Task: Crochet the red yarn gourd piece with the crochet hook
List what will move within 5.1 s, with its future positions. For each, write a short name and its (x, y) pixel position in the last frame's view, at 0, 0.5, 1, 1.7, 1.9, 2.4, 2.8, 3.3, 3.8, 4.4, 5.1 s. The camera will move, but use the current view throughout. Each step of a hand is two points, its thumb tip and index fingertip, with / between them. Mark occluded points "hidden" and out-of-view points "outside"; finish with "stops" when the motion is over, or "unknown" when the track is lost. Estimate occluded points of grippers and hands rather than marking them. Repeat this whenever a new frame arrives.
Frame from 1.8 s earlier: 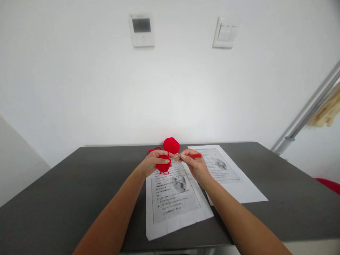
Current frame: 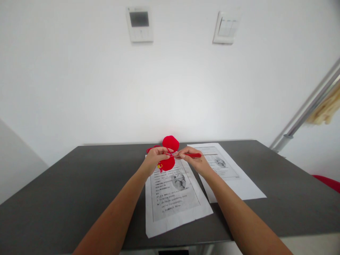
red crocheted gourd piece: (167, 164) (169, 161) (171, 163) (168, 158) (168, 158) (169, 164) (168, 164) (168, 164) (171, 156) (169, 165) (166, 164)
red-handled crochet hook: (193, 155) (189, 161) (188, 163) (188, 158) (190, 156) (191, 155) (191, 156) (189, 162) (186, 164) (187, 158) (189, 160)

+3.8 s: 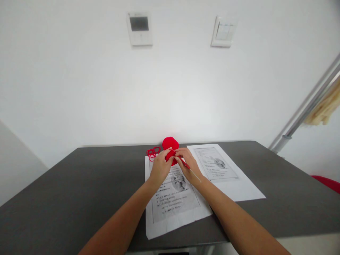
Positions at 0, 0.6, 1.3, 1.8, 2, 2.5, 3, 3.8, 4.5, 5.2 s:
red crocheted gourd piece: (171, 157) (168, 166) (166, 165) (160, 163) (158, 164) (158, 166) (165, 165) (160, 164) (162, 169) (170, 168)
red-handled crochet hook: (185, 165) (187, 159) (188, 161) (191, 158) (192, 158) (192, 159) (192, 154) (193, 155) (194, 154) (192, 151)
left hand: (175, 156)/(175, 150) (173, 162)/(177, 156) (172, 159)/(175, 153) (168, 157)/(171, 151) (167, 158)/(171, 154) (166, 162)/(171, 157) (170, 161)/(170, 157) (167, 159)/(172, 155) (169, 166)/(172, 162) (174, 163)/(173, 163)
right hand: (177, 157)/(174, 157) (175, 158)/(174, 159) (175, 159)/(173, 159) (178, 156)/(177, 156) (178, 158)/(176, 158) (178, 160)/(178, 161) (181, 154)/(180, 155) (181, 156)/(180, 156) (183, 158)/(183, 159) (183, 149)/(183, 151)

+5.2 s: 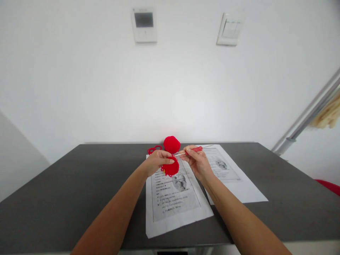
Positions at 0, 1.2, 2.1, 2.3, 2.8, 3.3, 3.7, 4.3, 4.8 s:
red crocheted gourd piece: (171, 167) (174, 161) (170, 161) (171, 161) (174, 163) (174, 162) (174, 161) (173, 164) (173, 164)
red-handled crochet hook: (194, 150) (195, 156) (197, 154) (197, 153) (196, 158) (197, 157) (199, 156) (202, 157) (201, 158)
left hand: (176, 162)/(174, 162) (178, 161)/(178, 155) (174, 153)/(174, 151) (174, 154)/(174, 150) (175, 156)/(176, 150) (174, 156)/(175, 149) (175, 156)/(175, 149) (176, 159)/(177, 153) (175, 159)/(176, 154)
right hand: (185, 148)/(185, 150) (182, 154)/(180, 153) (185, 153)/(183, 154) (186, 152)/(184, 154) (182, 156)/(181, 155) (183, 155)/(183, 153) (185, 154)/(185, 153) (188, 156)/(186, 157) (187, 157)/(183, 158)

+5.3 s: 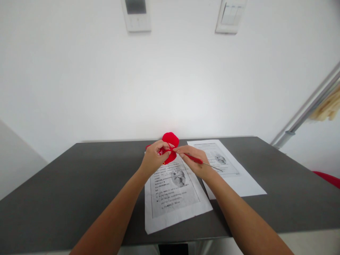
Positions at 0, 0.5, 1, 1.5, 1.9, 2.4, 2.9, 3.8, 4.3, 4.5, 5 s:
red crocheted gourd piece: (171, 157) (174, 157) (173, 158) (167, 153) (171, 160) (168, 159) (173, 159) (174, 161) (160, 157) (158, 157) (162, 160)
red-handled crochet hook: (195, 159) (193, 158) (187, 164) (191, 152) (192, 151) (190, 153) (185, 163) (189, 154) (193, 152) (194, 152) (192, 148)
left hand: (169, 151)/(171, 150) (173, 151)/(174, 143) (176, 150)/(176, 145) (167, 151)/(170, 149) (173, 156)/(173, 152) (174, 153)/(174, 147) (176, 153)/(175, 142) (175, 156)/(178, 146) (169, 153)/(173, 141) (166, 152)/(172, 142) (170, 156)/(172, 151)
right hand: (181, 155)/(175, 155) (179, 154)/(178, 152) (178, 155)/(174, 153) (178, 150)/(178, 153) (178, 151)/(179, 151) (177, 151)/(175, 152) (176, 154)/(174, 154) (177, 152)/(174, 154) (180, 151)/(177, 151) (181, 150)/(179, 150) (183, 146)/(181, 148)

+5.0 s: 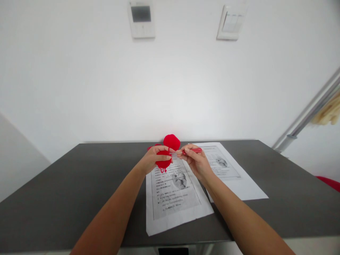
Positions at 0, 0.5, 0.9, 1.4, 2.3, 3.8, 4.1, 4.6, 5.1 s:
red crocheted gourd piece: (164, 161) (168, 160) (168, 161) (169, 162) (173, 158) (173, 156) (172, 151) stops
left hand: (172, 158)/(173, 153) (175, 156)/(174, 152) (174, 152)/(173, 153) (176, 155)/(171, 158) (174, 149)/(173, 152) (176, 152)/(175, 155) (173, 148)/(172, 153) stops
right hand: (185, 148)/(183, 150) (188, 145)/(187, 147) (188, 145)/(187, 148) (194, 141)/(185, 149) (177, 154)/(177, 156) (177, 150)/(178, 157) (179, 147)/(178, 162) (176, 154)/(177, 159) (178, 152)/(180, 160)

